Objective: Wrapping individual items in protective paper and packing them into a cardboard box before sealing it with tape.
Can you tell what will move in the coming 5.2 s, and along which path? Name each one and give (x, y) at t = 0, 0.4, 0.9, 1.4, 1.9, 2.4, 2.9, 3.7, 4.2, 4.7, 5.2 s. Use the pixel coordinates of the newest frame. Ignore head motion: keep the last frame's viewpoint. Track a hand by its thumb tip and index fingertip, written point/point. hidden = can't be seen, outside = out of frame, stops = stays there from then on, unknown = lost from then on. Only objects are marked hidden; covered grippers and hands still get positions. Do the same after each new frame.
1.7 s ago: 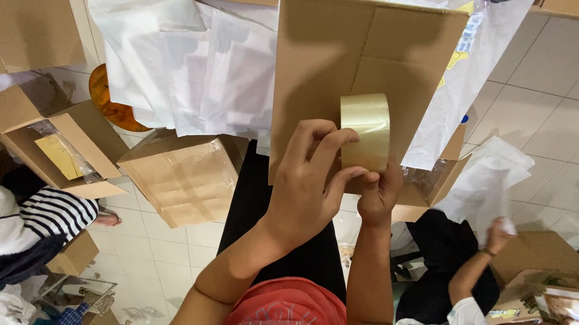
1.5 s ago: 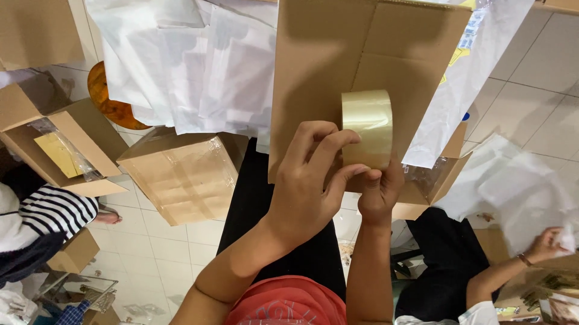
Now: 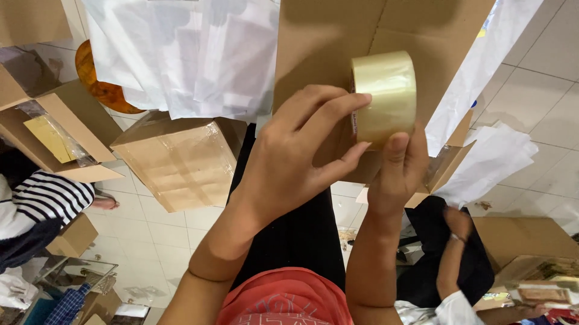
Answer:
roll of clear packing tape: (384, 96) (381, 94) (380, 94) (387, 90) (385, 95) (382, 112) (387, 122) (382, 114) (375, 108) (372, 90) (372, 89)
left hand: (362, 137)/(363, 99) (364, 115)/(359, 92) (355, 79)/(355, 79) (367, 51)/(370, 51) (378, 114)/(371, 72) (364, 141)/(368, 139) (383, 174)/(360, 79) (375, 159)/(370, 103) (367, 158)/(354, 87) (364, 149)/(345, 43) (363, 146)/(341, 42)
right hand: (403, 135)/(383, 115) (413, 120)/(383, 103) (411, 114)/(386, 127) (417, 138)/(397, 82) (405, 141)/(383, 111) (393, 164)/(372, 151) (391, 158)/(364, 156) (407, 159)/(398, 169) (397, 152)/(389, 153) (398, 119)/(365, 104) (414, 107)/(429, 130)

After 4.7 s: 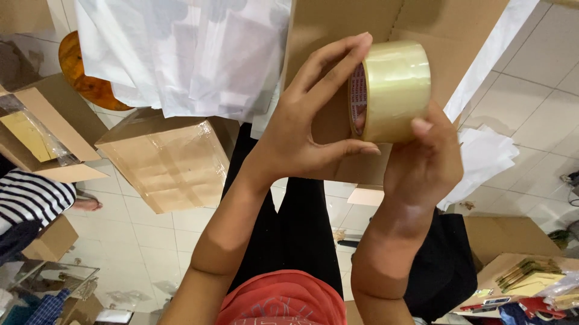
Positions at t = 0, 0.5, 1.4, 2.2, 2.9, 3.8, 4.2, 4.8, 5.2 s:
roll of clear packing tape: (390, 92) (388, 91) (379, 74) (364, 93) (375, 96) (375, 90) (375, 88) (381, 80) (385, 79)
left hand: (380, 151)/(366, 44) (379, 148)/(363, 43) (369, 123)/(347, 16) (374, 146)/(326, 102) (374, 150)/(355, 123) (377, 144)/(359, 117) (376, 142)/(358, 116) (377, 117)/(392, 108) (378, 111)/(397, 107)
right hand: (416, 122)/(380, 106) (426, 110)/(441, 133) (404, 112)/(379, 84) (431, 100)/(447, 71) (391, 146)/(386, 99) (397, 127)/(381, 80) (402, 123)/(388, 83) (405, 132)/(373, 87) (411, 127)/(375, 131)

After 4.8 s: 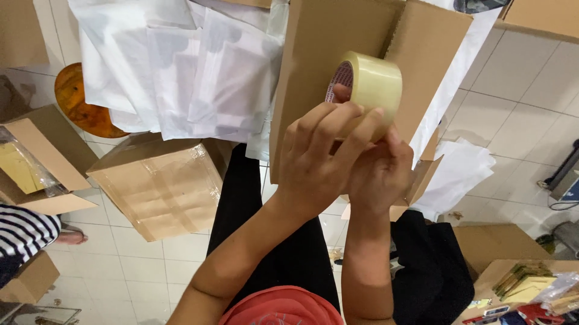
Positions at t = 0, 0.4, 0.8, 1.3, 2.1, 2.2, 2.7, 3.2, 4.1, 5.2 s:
roll of clear packing tape: (366, 93) (370, 91) (369, 93) (370, 95) (368, 91) (363, 92) (367, 92) (361, 94) (373, 73) (384, 54)
left hand: (366, 124)/(378, 114) (367, 117)/(382, 112) (362, 120)/(370, 120) (373, 128)/(381, 123) (372, 127)/(384, 124) (372, 126)/(383, 124) (356, 126)/(375, 127) (391, 133)/(389, 124) (354, 103)/(352, 70) (368, 86)/(365, 48)
right hand: (391, 136)/(361, 100) (395, 130)/(365, 135) (391, 128)/(361, 117) (394, 133)/(358, 122) (393, 139)/(373, 143) (398, 129)/(388, 141) (393, 136)/(358, 123) (394, 124)/(393, 133) (394, 108)/(361, 99) (400, 100)/(377, 98)

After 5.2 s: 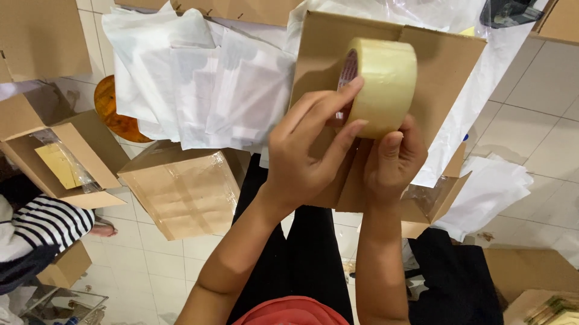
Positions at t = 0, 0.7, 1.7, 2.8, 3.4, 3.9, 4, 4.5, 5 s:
roll of clear packing tape: (378, 88) (354, 130) (359, 133) (361, 125) (365, 126) (362, 129) stops
left hand: (358, 122)/(355, 85) (348, 149)/(356, 121) (371, 151)/(355, 129) (368, 145)/(363, 111) (373, 149)/(349, 122) (366, 150)/(365, 110) (368, 149)/(364, 110) (367, 149)/(368, 112) (362, 150)/(360, 116)
right hand: (397, 133)/(377, 126) (394, 83)/(366, 114) (391, 84)/(371, 114) (391, 76)/(371, 106) (393, 75)/(372, 107) (391, 74)/(369, 108) (391, 73)/(369, 107) (391, 75)/(369, 106) (387, 76)/(366, 105)

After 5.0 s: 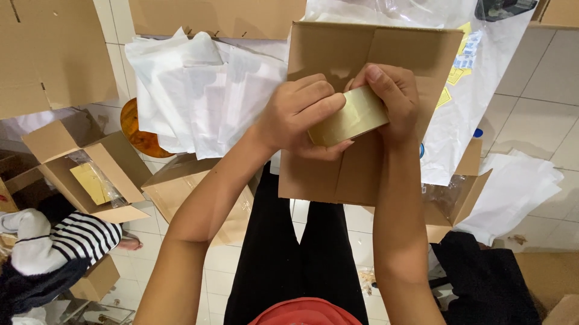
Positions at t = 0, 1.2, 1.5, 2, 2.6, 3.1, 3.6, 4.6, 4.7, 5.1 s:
roll of clear packing tape: (349, 116) (351, 119) (349, 116) (329, 93) (329, 96) (327, 100) (328, 100) (322, 95) (331, 92) (337, 85)
left hand: (352, 138)/(346, 105) (340, 124)/(333, 111) (334, 145)/(335, 98) (357, 133)/(338, 118) (356, 130)/(351, 123) (345, 132)/(344, 128) (340, 131)/(343, 128) (355, 132)/(329, 125) (353, 134)/(331, 125) (342, 125)/(330, 101)
right hand: (370, 67)/(355, 97) (370, 66)/(356, 98) (373, 67)/(357, 97) (375, 103)/(368, 39) (364, 114)/(347, 57) (358, 122)/(346, 66) (362, 124)/(349, 66) (360, 121)/(347, 93) (358, 125)/(349, 105) (352, 111)/(368, 41)

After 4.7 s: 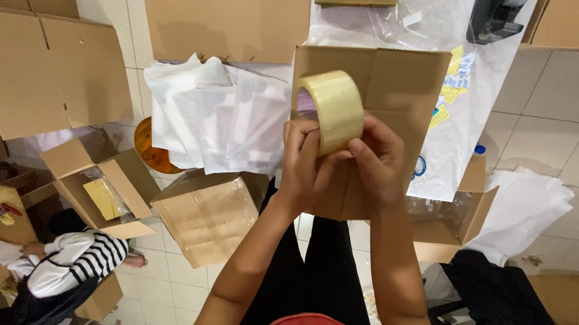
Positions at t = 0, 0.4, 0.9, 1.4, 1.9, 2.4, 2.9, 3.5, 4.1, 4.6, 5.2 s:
roll of clear packing tape: (329, 111) (333, 104) (337, 103) (341, 101) stops
left hand: (349, 148)/(330, 140) (339, 139)/(328, 119) (325, 119)/(326, 103) (326, 112)/(326, 109) (330, 111)/(331, 93) (331, 111)/(332, 102) (331, 121)/(335, 99) (330, 111)/(340, 97) (335, 113)/(328, 126) (349, 132)/(345, 125) (346, 117)/(345, 117)
right hand: (355, 141)/(347, 122) (346, 127)/(359, 67) (345, 128)/(355, 70) (349, 125)/(358, 69) (351, 125)/(361, 66) (352, 127)/(359, 66) (351, 129)/(361, 66) (350, 131)/(362, 69) (351, 135)/(362, 74) stops

